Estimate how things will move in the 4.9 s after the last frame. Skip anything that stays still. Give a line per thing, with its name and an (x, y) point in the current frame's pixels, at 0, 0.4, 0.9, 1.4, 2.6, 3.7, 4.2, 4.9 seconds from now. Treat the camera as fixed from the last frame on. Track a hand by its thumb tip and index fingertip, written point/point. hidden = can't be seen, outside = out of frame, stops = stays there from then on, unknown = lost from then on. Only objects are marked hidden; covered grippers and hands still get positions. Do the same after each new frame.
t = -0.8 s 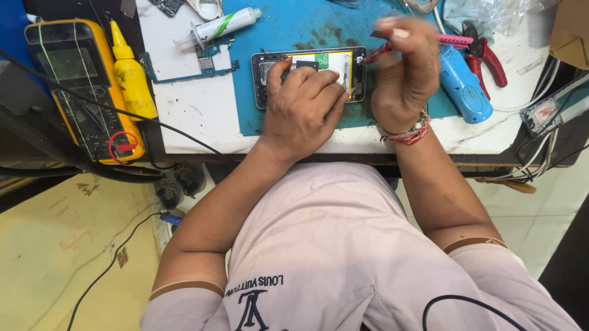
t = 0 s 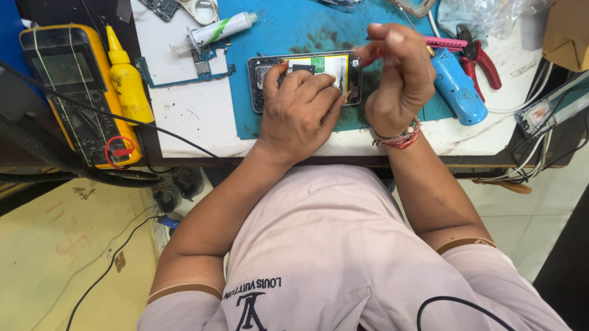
red precision screwdriver: (377, 53) (373, 50) (372, 48) (373, 44) (372, 43) (409, 57) (383, 63) (366, 56)
left hand: (343, 99)/(336, 94) (348, 105)/(340, 98) (348, 117)/(342, 113) (343, 122)/(340, 115) (340, 106)/(332, 99) (338, 99)/(332, 90) (339, 100)/(330, 93) (337, 100)/(331, 95)
right hand: (385, 53)/(389, 31) (385, 52)/(388, 31) (381, 46)/(384, 22) (383, 48)/(387, 22) (375, 49)/(382, 28) (419, 62)/(456, 36) (387, 67)/(411, 49) (375, 57)/(375, 39)

